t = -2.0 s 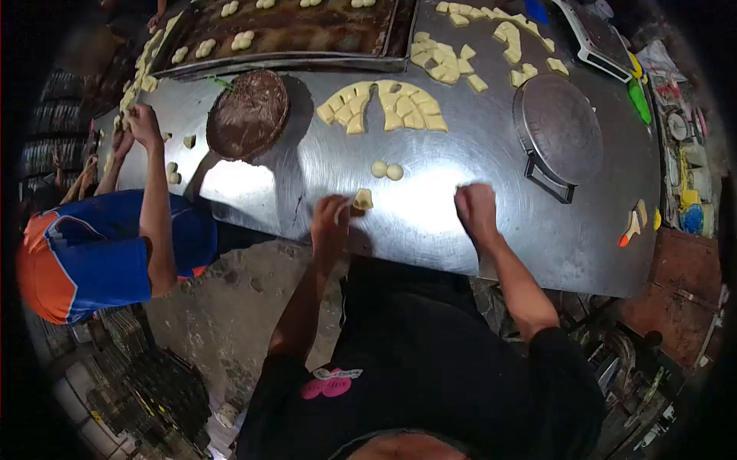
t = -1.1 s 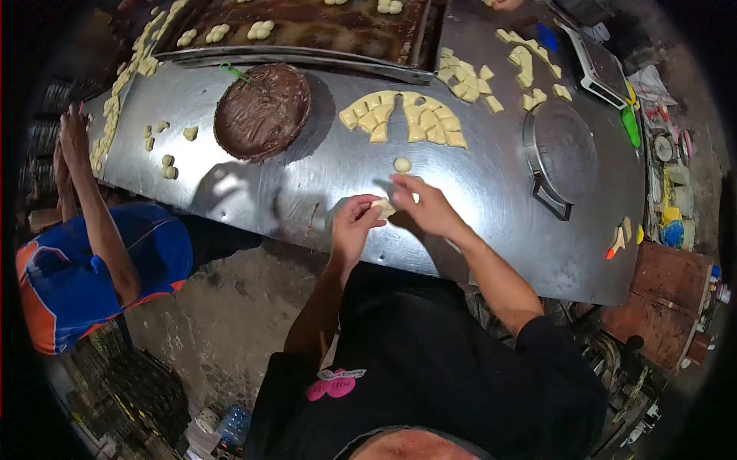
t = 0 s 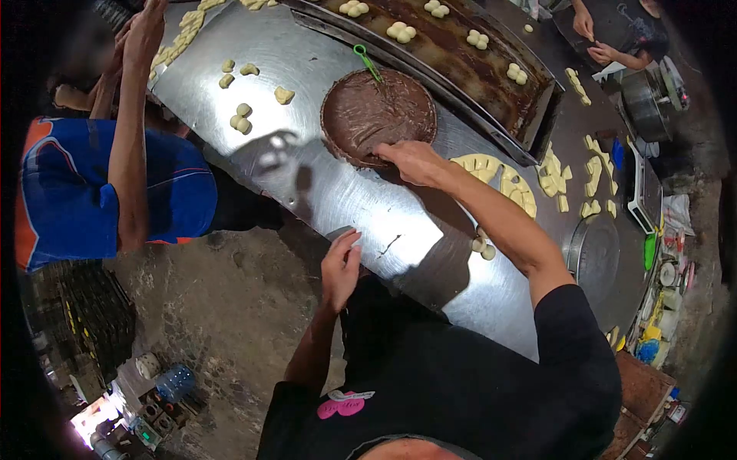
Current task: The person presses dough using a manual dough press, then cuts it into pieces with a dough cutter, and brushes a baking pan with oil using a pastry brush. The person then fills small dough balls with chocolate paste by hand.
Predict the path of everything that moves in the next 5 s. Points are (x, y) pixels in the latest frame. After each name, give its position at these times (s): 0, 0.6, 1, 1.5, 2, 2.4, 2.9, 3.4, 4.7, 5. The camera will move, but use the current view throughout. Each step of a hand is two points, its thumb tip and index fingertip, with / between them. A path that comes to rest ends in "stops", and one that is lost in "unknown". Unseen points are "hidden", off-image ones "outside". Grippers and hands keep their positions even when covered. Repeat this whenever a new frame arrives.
small dough piece: (461, 246) (418, 213) (480, 264) (478, 277) (498, 278) (514, 292) (518, 284) (521, 275) hidden hidden
cluster of dough balls: (484, 247) (484, 247) (484, 247) (484, 247) (484, 247) (484, 247) (484, 247) (484, 247) (475, 258) (483, 264)
small dough piece: (476, 194) (476, 194) (476, 194) (476, 194) (476, 194) (476, 194) (476, 194) (476, 194) (476, 194) (461, 213)
left hand: (357, 248)/(359, 234) (403, 221)/(406, 214) (469, 270)/(471, 265) (463, 276)/(469, 261) (479, 286)/(485, 274) (452, 297)/(452, 290) (441, 304)/(440, 294) (496, 237)/(508, 218) (386, 278)/(383, 264) (462, 206)/(451, 203)
right hand: (399, 158)/(381, 145) (430, 213)/(410, 198) (488, 276)/(494, 254) (487, 290)/(493, 277) (501, 284)/(504, 285) (515, 293)/(515, 290) (511, 298)/(512, 298) (519, 275)/(527, 264) (472, 277)/(476, 263) (487, 278)/(486, 269)

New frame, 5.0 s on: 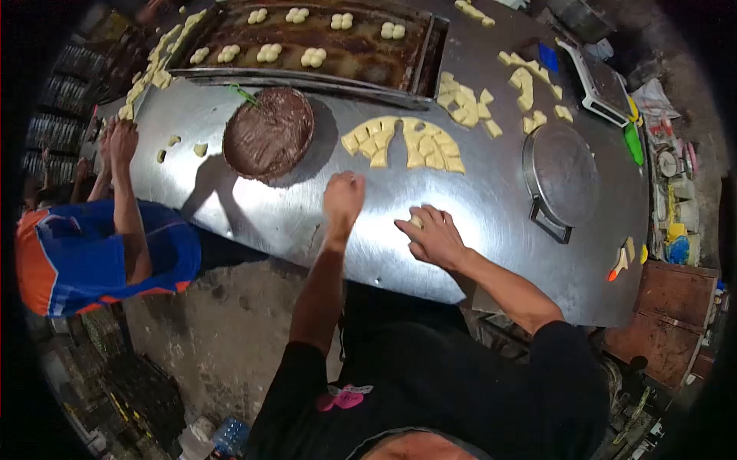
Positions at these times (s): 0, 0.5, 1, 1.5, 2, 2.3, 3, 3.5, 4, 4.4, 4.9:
cluster of dough balls: (416, 223) (393, 79) (368, 71) (377, 68) stops
small dough piece: (367, 183) (344, 228) (313, 231) (417, 228) (361, 198) (337, 194) (284, 187) (358, 213) (335, 225) (329, 220) (380, 224)
left hand: (360, 176)/(353, 177) (343, 230)/(341, 220) (309, 229)/(308, 220) (406, 218)/(407, 209) (367, 230)/(355, 206) (301, 241)/(298, 224) (273, 205)/(281, 192) (347, 226)/(346, 217) (324, 229)/(328, 214) (315, 218)/(325, 204) (372, 230)/(379, 212)
right hand: (413, 235)/(406, 227) (379, 73)/(383, 65) (348, 67)/(353, 55) (427, 229)/(426, 223) (361, 194)/(366, 174) (280, 151)/(257, 141) (281, 183)/(265, 178) (369, 223)/(362, 199) (338, 225)/(334, 215) (327, 215)/(326, 210) (393, 237)/(391, 227)

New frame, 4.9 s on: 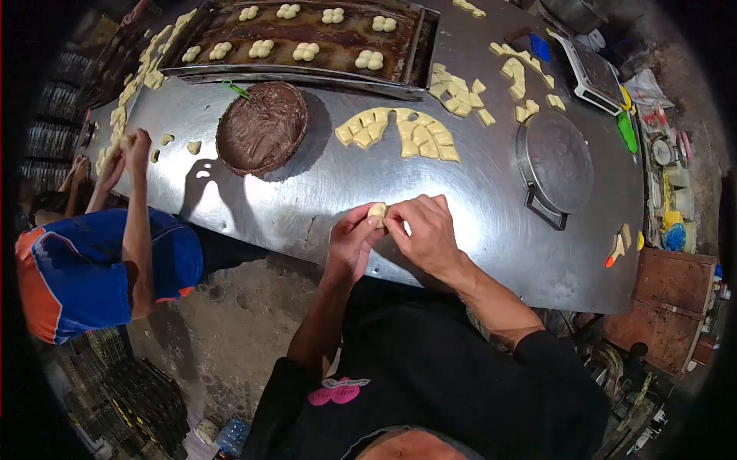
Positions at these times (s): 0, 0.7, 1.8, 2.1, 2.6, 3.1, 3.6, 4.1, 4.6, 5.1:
small dough piece: (377, 213) (448, 227) (423, 197) (416, 189) (405, 185) stops
small dough piece: (409, 149) hidden (339, 234) (312, 240) (345, 231) (416, 230) (302, 162) (271, 155) (299, 196) (357, 241)
left hand: (368, 218)/(375, 200) (414, 148)/(405, 138) (336, 233)/(333, 225) (308, 239)/(305, 230) (340, 229)/(343, 221) (403, 226)/(409, 217) (319, 239)/(311, 219) (259, 246)/(260, 237) (280, 206)/(284, 201) (350, 240)/(347, 232)
right hand: (390, 224)/(388, 214) (452, 226)/(449, 221) (444, 225)/(440, 221) (413, 195)/(418, 177) (409, 199)/(410, 178) (428, 230)/(424, 216) (308, 168)/(296, 144) (280, 153)/(267, 151) (305, 189)/(291, 184) (364, 234)/(363, 225)

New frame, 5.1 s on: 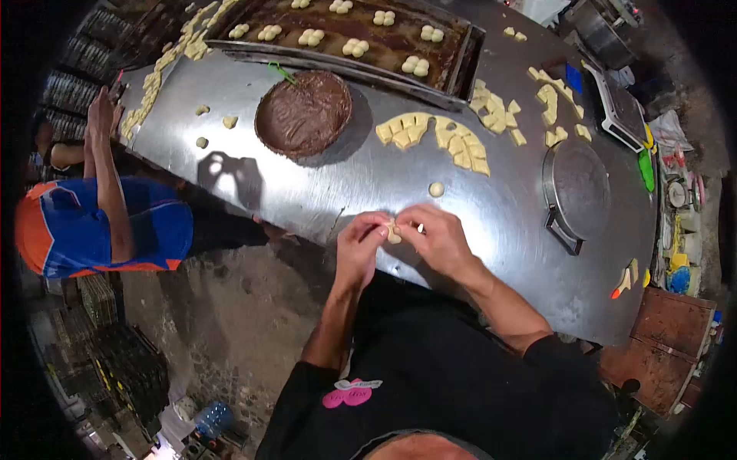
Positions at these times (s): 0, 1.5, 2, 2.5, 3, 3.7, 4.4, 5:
small dough piece: (393, 232) (484, 245) (474, 229) (464, 212) (453, 195) (447, 197) stops
small dough piece: (463, 160) hidden (438, 186) (410, 227) (383, 228) (361, 245) (445, 239) (360, 147)
left hand: (385, 231)/(383, 223) (457, 158)/(444, 155) (439, 189)/(437, 168) (406, 216)/(406, 202) (385, 225)/(381, 220) (361, 239)/(363, 231) (441, 231)/(442, 222) (362, 229)/(355, 205)
right hand: (402, 225)/(401, 217) (488, 251)/(486, 247) (480, 257)/(478, 254) (502, 215)/(503, 215) (452, 200)/(462, 183) (444, 204)/(448, 181) (458, 239)/(459, 236) (358, 155)/(357, 129)

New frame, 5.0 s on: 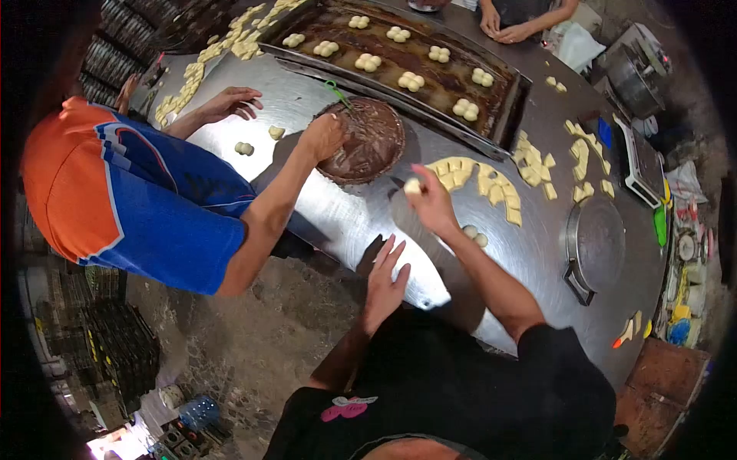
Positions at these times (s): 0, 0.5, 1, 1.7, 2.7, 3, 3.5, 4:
small dough piece: (412, 186) (363, 163) (379, 200) (438, 260) (462, 258) (500, 285) (502, 296) (499, 271)
left hand: (407, 266)/(403, 243) (329, 257)/(332, 250) (364, 208)/(368, 201) (429, 251)/(434, 244) (459, 256)/(467, 244) (468, 289)/(465, 275) (487, 302)/(487, 287) (481, 264)/(483, 247)
right hand: (412, 195)/(414, 170) (369, 166)/(357, 158) (384, 197)/(367, 188) (443, 252)/(443, 248) (476, 262)/(479, 256) (504, 293)/(504, 292) (505, 291)/(503, 289) (495, 269)/(498, 265)

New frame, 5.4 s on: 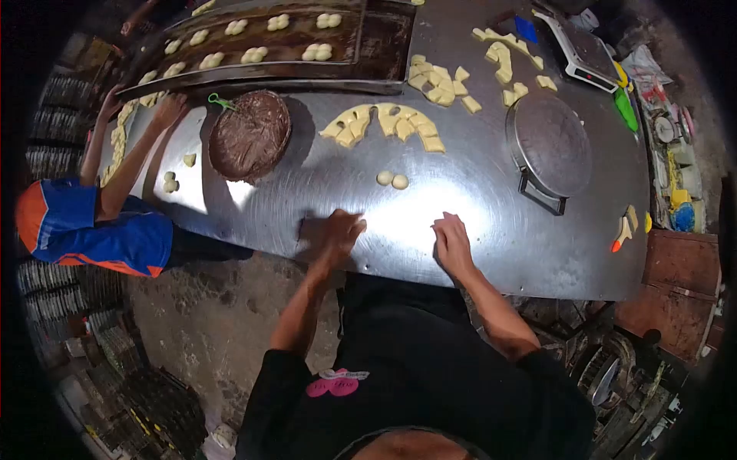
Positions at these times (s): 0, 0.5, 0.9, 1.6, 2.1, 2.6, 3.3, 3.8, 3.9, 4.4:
small dough piece: hidden (321, 232) (383, 213) (312, 171) (249, 160) (243, 187) (324, 236) (297, 210) (310, 209) (438, 213)
left hand: (362, 229)/(359, 215) (321, 235)/(323, 231) (378, 212)/(377, 204) (336, 231)/(320, 205) (258, 250)/(258, 239) (240, 203)/(246, 193) (315, 232)/(317, 224) (297, 209)/(309, 197) (311, 207)/(324, 196) (361, 242)/(366, 235)
right hand: (441, 230)/(438, 226) (377, 170)/(378, 156) (386, 211)/(385, 203) (308, 180)/(310, 153) (256, 157)/(241, 156) (248, 182)/(238, 179) (322, 231)/(319, 221) (304, 207)/(300, 200) (314, 206)/(313, 200) (441, 223)/(437, 220)

